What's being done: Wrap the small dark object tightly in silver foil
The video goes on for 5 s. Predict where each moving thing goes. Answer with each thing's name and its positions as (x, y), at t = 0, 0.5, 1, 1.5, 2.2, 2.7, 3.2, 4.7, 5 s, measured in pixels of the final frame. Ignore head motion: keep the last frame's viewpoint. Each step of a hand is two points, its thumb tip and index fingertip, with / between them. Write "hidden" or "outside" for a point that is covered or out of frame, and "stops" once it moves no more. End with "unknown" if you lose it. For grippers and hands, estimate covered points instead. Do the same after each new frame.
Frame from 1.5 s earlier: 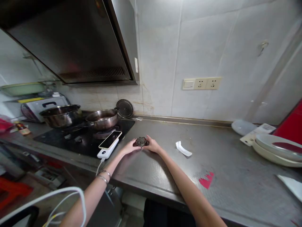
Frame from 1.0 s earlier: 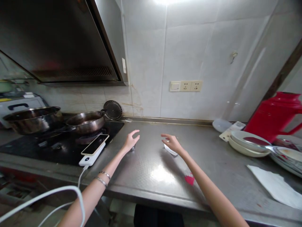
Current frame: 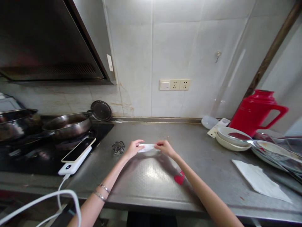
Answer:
small dark faceted glass dish: (118, 148) (118, 148) (115, 148) (116, 147) (129, 141) (162, 141) (164, 144) stops
silvery-white foil strip: (148, 148) (117, 155) (118, 154) (117, 153) (131, 147) (162, 148) (164, 150) (163, 153) (162, 148)
left hand: (145, 146)/(145, 142) (111, 158)/(114, 156) (117, 158)/(114, 147) (116, 155)/(116, 145) (130, 150)/(128, 138) (160, 150)/(159, 140) (162, 153)/(160, 141) (161, 157)/(157, 140) (160, 145)/(158, 136)
right hand: (155, 146)/(154, 147) (125, 153)/(125, 153) (121, 156)/(124, 143) (120, 154)/(119, 145) (134, 147)/(133, 138) (166, 149)/(164, 139) (167, 151)/(166, 141) (169, 150)/(171, 151) (170, 143)/(170, 144)

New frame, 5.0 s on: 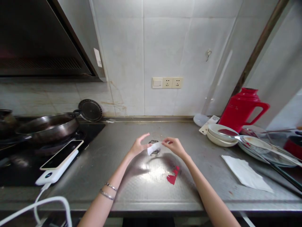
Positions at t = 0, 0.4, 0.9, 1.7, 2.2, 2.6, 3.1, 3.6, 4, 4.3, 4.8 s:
silvery-white foil strip: (154, 148) (155, 147) (152, 142) (155, 147) (157, 150) (157, 150) (157, 152) (157, 150) (154, 148) (157, 151) (151, 144)
left hand: (152, 145)/(150, 136) (156, 145)/(156, 146) (152, 138)/(154, 143) (158, 154)/(149, 137) (156, 154)/(153, 142) stops
right hand: (162, 142)/(162, 144) (161, 142)/(160, 143) (153, 151)/(151, 144) (159, 148)/(154, 148) (159, 152)/(153, 152) (160, 152)/(154, 150) (160, 153)/(152, 149) (159, 155)/(153, 153) (158, 153)/(155, 150) (159, 155)/(153, 152) (157, 155)/(153, 153)

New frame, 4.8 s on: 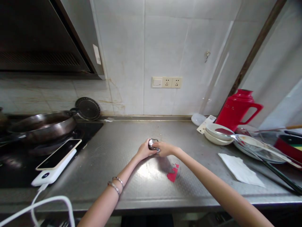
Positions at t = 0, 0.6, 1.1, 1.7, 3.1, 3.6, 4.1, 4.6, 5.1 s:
left hand: (157, 152)/(153, 141) (157, 152)/(153, 141) (157, 152)/(153, 141) (157, 152)/(153, 141) (156, 152)/(153, 141) (155, 150)/(152, 136) (155, 151)/(154, 136) (155, 148)/(152, 134) (157, 148)/(151, 133)
right hand: (158, 153)/(154, 152) (160, 150)/(153, 149) (162, 151)/(154, 151) (160, 150)/(155, 150) (158, 151)/(153, 147) (161, 147)/(156, 146) (163, 147)/(155, 145) (162, 148)/(155, 145) (159, 148)/(156, 147)

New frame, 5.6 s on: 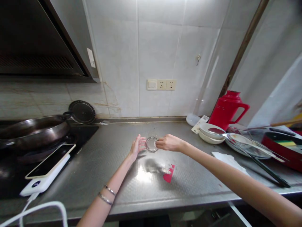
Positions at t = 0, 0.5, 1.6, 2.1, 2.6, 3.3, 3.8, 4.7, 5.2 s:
small dark faceted glass dish: (152, 144) (147, 151) (147, 145) (146, 148) (147, 147) (147, 153) (147, 148) (146, 143) (147, 139)
silvery-white foil strip: hidden hidden (148, 149) (148, 148) (146, 152) (150, 153) (148, 152) (149, 144) (150, 140)
left hand: (140, 134)/(147, 139) (147, 140)/(151, 148) (141, 137)/(146, 136) (146, 139)/(149, 143) (144, 140)/(149, 142) (146, 139)/(152, 145) (145, 140)/(149, 142) (145, 131)/(150, 138) (145, 133)/(148, 133)
right hand: (159, 146)/(160, 148) (153, 150)/(155, 152) (152, 153)/(150, 153) (155, 149)/(154, 150) (150, 159)/(145, 154) (154, 156)/(155, 157) (154, 156)/(151, 157) (153, 146)/(153, 147) (157, 144)/(153, 144)

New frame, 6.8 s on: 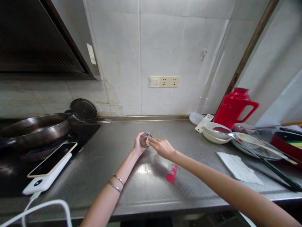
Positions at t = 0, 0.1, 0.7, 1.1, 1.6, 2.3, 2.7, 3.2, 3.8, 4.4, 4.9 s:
small dark faceted glass dish: (146, 140) (147, 140) (146, 144) (149, 142) (145, 139) (148, 143) (147, 141) (146, 141) (146, 140) (148, 146) hidden
silvery-white foil strip: (148, 141) (148, 143) (147, 148) (151, 142) (146, 146) (151, 145) (149, 142) (145, 144) (156, 130) (148, 139) (149, 138)
left hand: (144, 133)/(148, 134) (143, 133)/(147, 134) (143, 133)/(150, 135) (147, 134)/(151, 137) (140, 132)/(145, 134) (143, 131)/(152, 135) (144, 131)/(149, 134) (141, 133)/(146, 137) (143, 136)/(149, 137) (147, 138)/(154, 145) unknown
right hand: (156, 146)/(150, 145) (153, 149)/(147, 146) (152, 150)/(150, 151) (156, 143)/(155, 144) (148, 149)/(144, 148) (155, 146)/(155, 147) (156, 143)/(153, 145) (144, 148)/(145, 152) (158, 132)/(155, 132) (153, 142)/(147, 141) (154, 141)/(149, 139)

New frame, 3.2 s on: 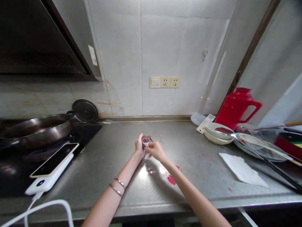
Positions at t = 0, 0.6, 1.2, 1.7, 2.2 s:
silvery-white foil strip: (146, 144) (157, 130) (149, 139) stops
left hand: (143, 133)/(147, 137) (144, 136)/(150, 137) (148, 138)/(155, 145) unknown
right hand: (146, 149)/(147, 153) (159, 132)/(156, 133) (154, 142)/(148, 141) stops

